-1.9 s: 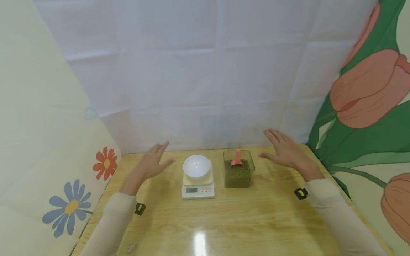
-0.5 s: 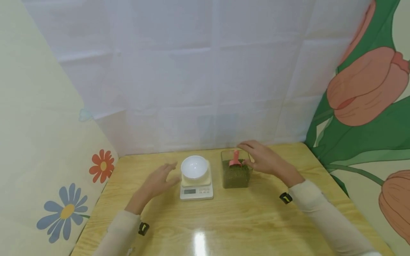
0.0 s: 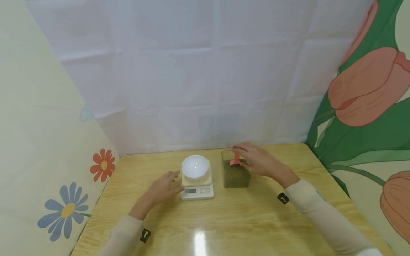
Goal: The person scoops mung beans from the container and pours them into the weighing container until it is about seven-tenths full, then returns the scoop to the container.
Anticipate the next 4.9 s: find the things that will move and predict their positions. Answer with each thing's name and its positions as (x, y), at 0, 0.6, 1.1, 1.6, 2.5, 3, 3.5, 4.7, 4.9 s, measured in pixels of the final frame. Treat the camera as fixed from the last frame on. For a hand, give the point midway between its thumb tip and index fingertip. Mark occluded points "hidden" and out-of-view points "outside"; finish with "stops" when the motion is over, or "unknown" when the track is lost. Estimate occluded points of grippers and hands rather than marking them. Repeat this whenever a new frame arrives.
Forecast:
left hand: (182, 181) (186, 189) (188, 192) stops
right hand: (239, 158) (236, 158) (236, 161) (233, 164) (236, 162) (239, 159) (243, 157) (248, 151) (246, 152)

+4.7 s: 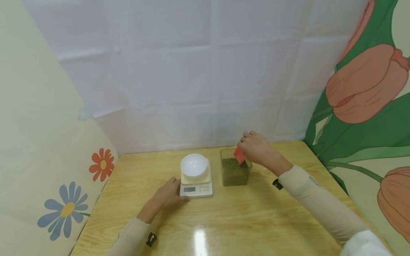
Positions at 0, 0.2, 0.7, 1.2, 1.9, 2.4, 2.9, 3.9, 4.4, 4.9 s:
right hand: (247, 150) (245, 150) (251, 155) (249, 158) (248, 159) stops

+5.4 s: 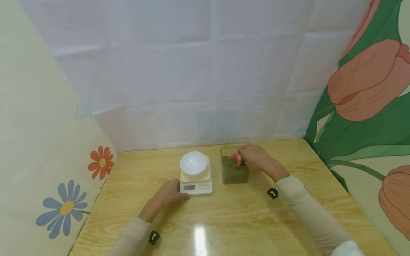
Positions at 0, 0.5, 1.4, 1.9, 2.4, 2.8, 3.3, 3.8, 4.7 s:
right hand: (244, 159) (242, 159) (236, 161) (236, 161) (237, 161) (237, 159) (238, 158) (240, 158) (241, 156)

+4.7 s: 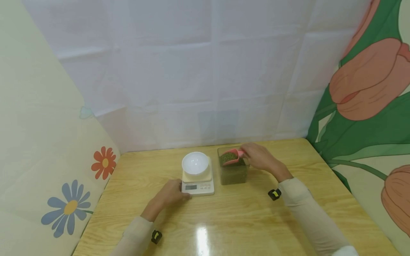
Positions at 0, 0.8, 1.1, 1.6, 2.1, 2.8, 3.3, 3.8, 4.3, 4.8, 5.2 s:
pink plastic scoop: (231, 156) (232, 154) (232, 153) (233, 152) (232, 150) (228, 149) (224, 149) (221, 149) (215, 149) (212, 149) (210, 150)
right hand: (243, 156) (245, 155) (245, 154) (246, 152) (245, 150) (241, 149) (237, 149) (234, 148) (227, 148) (224, 148) (222, 149)

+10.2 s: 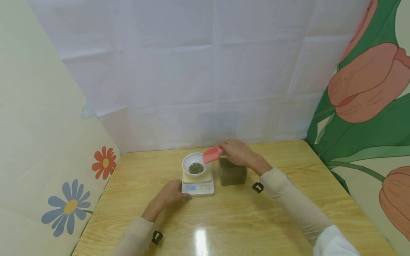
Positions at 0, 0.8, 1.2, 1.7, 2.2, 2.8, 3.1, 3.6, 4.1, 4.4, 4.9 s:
pink plastic scoop: (212, 154) (218, 152) (222, 151) (228, 150) (234, 150) (237, 151) (237, 151) (238, 154) (237, 155) stops
right hand: (222, 153) (229, 151) (234, 150) (240, 149) (245, 149) (248, 150) (248, 151) (249, 152) (247, 153) (246, 154) (244, 156)

